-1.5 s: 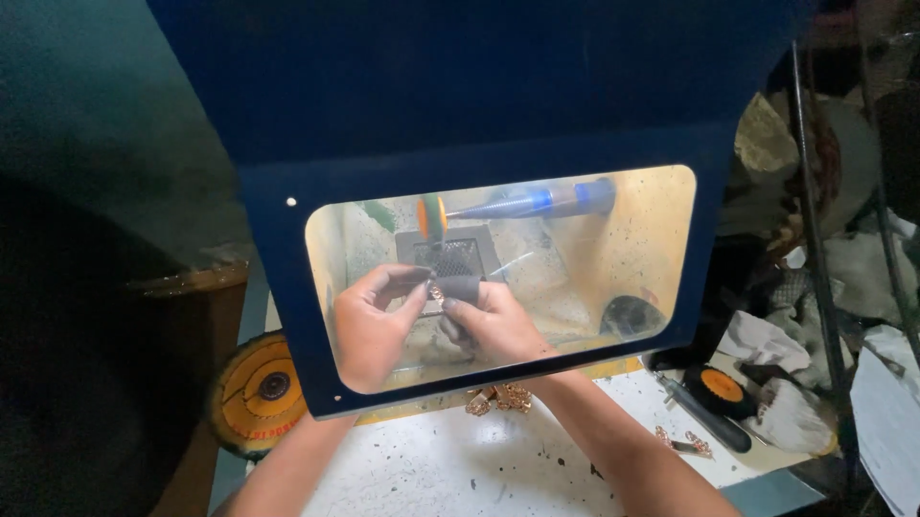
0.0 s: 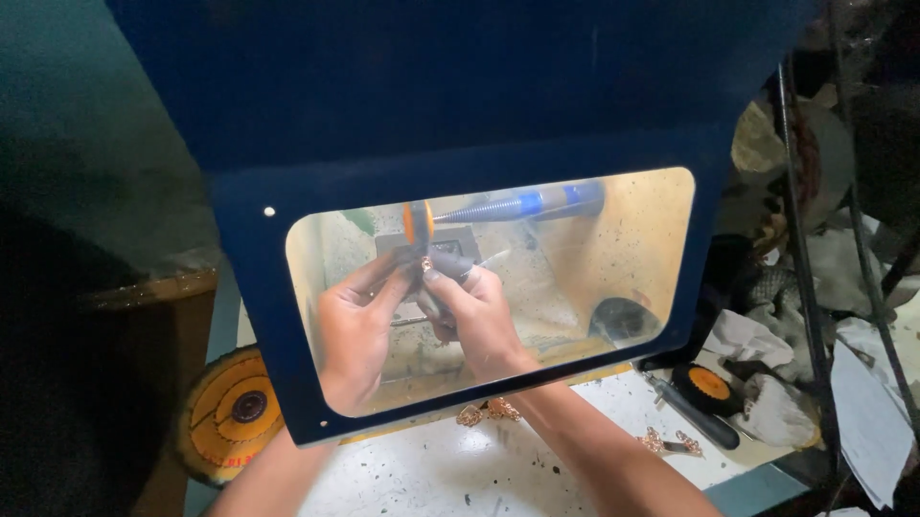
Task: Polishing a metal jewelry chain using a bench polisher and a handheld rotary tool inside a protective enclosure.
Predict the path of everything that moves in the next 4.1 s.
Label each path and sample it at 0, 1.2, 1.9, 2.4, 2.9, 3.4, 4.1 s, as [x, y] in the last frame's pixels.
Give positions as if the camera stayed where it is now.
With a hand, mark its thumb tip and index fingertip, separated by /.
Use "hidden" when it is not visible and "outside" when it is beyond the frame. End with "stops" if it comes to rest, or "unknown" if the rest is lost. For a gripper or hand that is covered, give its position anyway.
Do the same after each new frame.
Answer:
right hand: [420, 267]/[427, 294] [419, 283]/[409, 285] [412, 270]/[408, 285] [417, 267]/[420, 289] [421, 271]/[430, 291] stops

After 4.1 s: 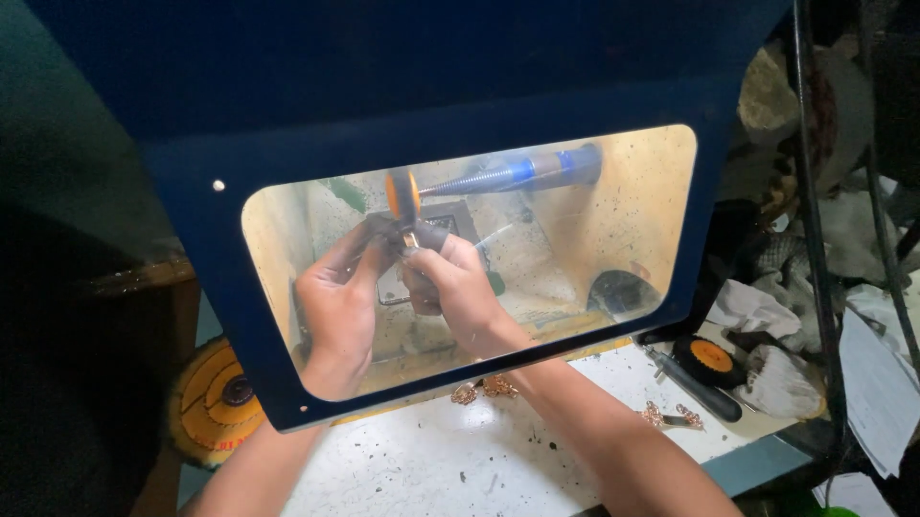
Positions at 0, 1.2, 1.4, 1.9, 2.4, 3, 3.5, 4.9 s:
gold chain bracelet: [410, 241] [411, 241] [410, 241] [411, 245] [417, 264] [416, 287] [415, 281] [400, 301]
green polishing compound bar: [494, 283] [494, 283] [494, 283] [494, 283] hidden hidden hidden [414, 263]
left hand: [385, 234]/[378, 214] [385, 231]/[379, 212] [384, 233]/[379, 215] [386, 237]/[380, 216] [376, 251]/[391, 240] [395, 254]/[387, 238] [393, 260]/[390, 253] [387, 290]/[396, 273]
right hand: [401, 251]/[418, 268] [402, 248]/[423, 271] [401, 249]/[421, 271] [401, 252]/[422, 279] [413, 279]/[434, 297] [428, 309]/[399, 305] [432, 304]/[422, 284] [407, 257]/[435, 202]

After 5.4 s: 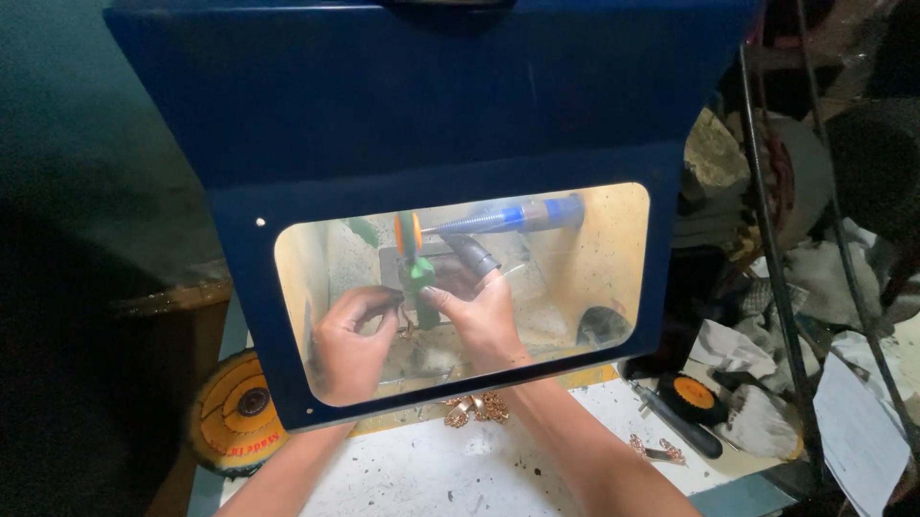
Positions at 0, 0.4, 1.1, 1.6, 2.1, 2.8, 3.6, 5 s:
gold chain bracelet: [404, 317] [411, 309] [422, 298] [426, 295] [419, 298] [428, 305] [428, 308] [409, 270]
left hand: [395, 308]/[401, 294] [400, 305]/[399, 293] [400, 298]/[398, 286] [415, 303]/[405, 287] [418, 304]/[396, 280] [421, 302]/[400, 285] [419, 302]/[400, 281] [404, 262]/[397, 246]
right hand: [410, 290]/[435, 243] [432, 337]/[447, 319] [429, 307]/[409, 284] [425, 297]/[417, 292] [427, 302]/[437, 318] [433, 304]/[424, 300] [432, 319]/[414, 320] [406, 265]/[420, 296]

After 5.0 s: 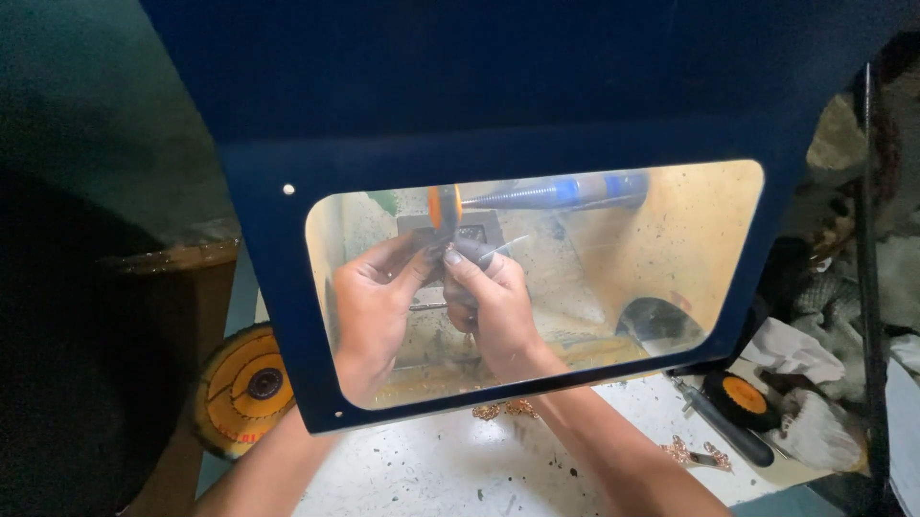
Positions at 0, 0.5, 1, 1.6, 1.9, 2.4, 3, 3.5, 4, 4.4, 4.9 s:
gold chain bracelet: [448, 250] [449, 250] [450, 249] [450, 250] [448, 250] [449, 254] [449, 256] [449, 249] [448, 246] [448, 255] [448, 270]
right hand: [445, 245]/[462, 281] [445, 252]/[458, 287] [445, 251]/[459, 288] [441, 252]/[456, 288] [440, 247]/[437, 281] [435, 257]/[419, 259] [437, 261]/[422, 263] [441, 250]/[441, 267] [441, 245]/[443, 261] [438, 262]/[436, 268] [441, 287]/[422, 252]

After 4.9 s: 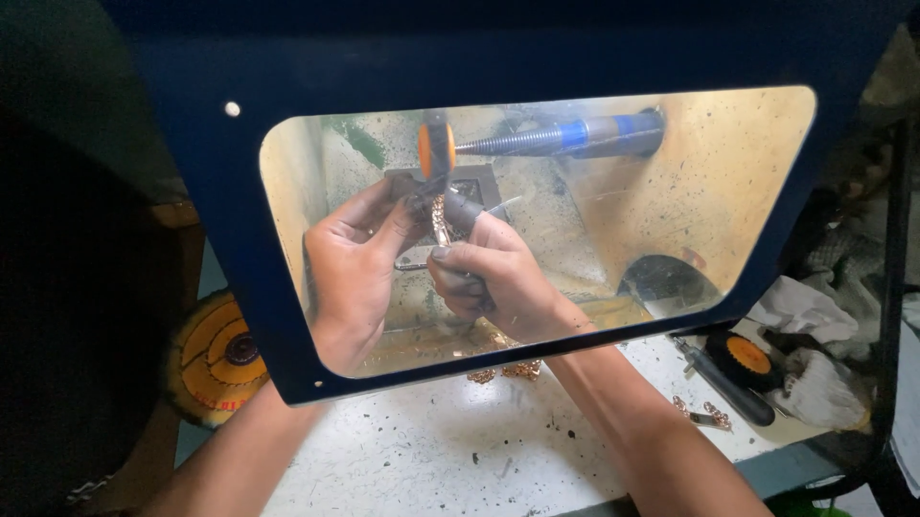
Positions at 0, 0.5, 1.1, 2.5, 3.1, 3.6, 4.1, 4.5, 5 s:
gold chain bracelet: [440, 227] [445, 238] [458, 263] [454, 240] [451, 240] [451, 241] [449, 235] [446, 243] [433, 232]
left hand: [426, 189]/[410, 165] [418, 201]/[411, 184] [444, 225]/[431, 204] [439, 235]/[442, 230] [426, 238]/[429, 239] [434, 241]/[430, 239] [431, 236]/[429, 225] [435, 235]/[427, 209] [427, 234]/[430, 211]
right hand: [432, 246]/[410, 207] [447, 266]/[406, 215] [472, 284]/[436, 274] [482, 245]/[473, 262] [458, 246]/[447, 243] [467, 227]/[463, 238] [480, 230]/[474, 250] [449, 261]/[434, 259] [416, 240]/[417, 255]

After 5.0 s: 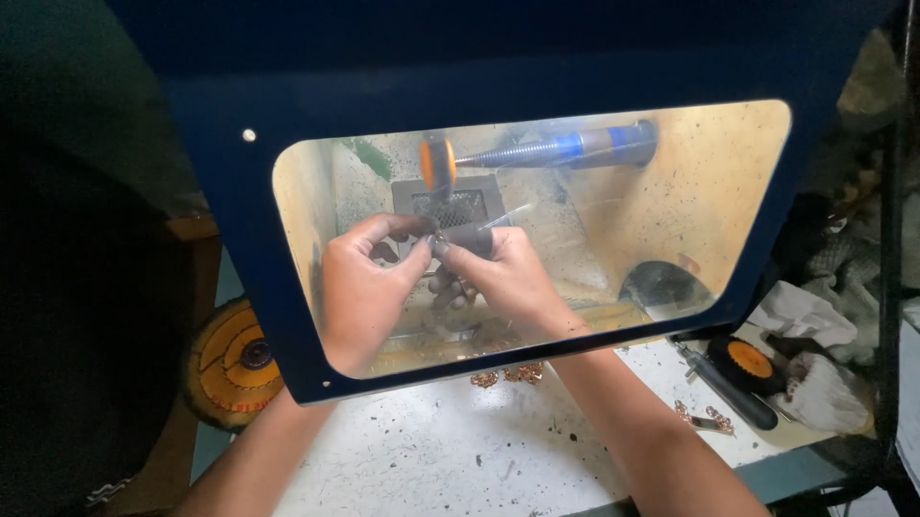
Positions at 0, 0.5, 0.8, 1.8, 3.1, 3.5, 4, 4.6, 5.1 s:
gold chain bracelet: [436, 241] [441, 211] stops
left hand: [430, 243]/[433, 222] [440, 210]/[427, 186] [436, 208]/[421, 185] [438, 205]/[422, 185] [430, 202]/[414, 183] [431, 200]/[420, 184] [426, 200]/[413, 185] stops
right hand: [419, 249]/[421, 264] [436, 212]/[432, 235] [435, 216]/[429, 232] [436, 213]/[420, 230] [433, 232]/[423, 222] [428, 229]/[416, 226] [432, 235]/[423, 217] [430, 227]/[420, 210] [427, 230]/[417, 224]

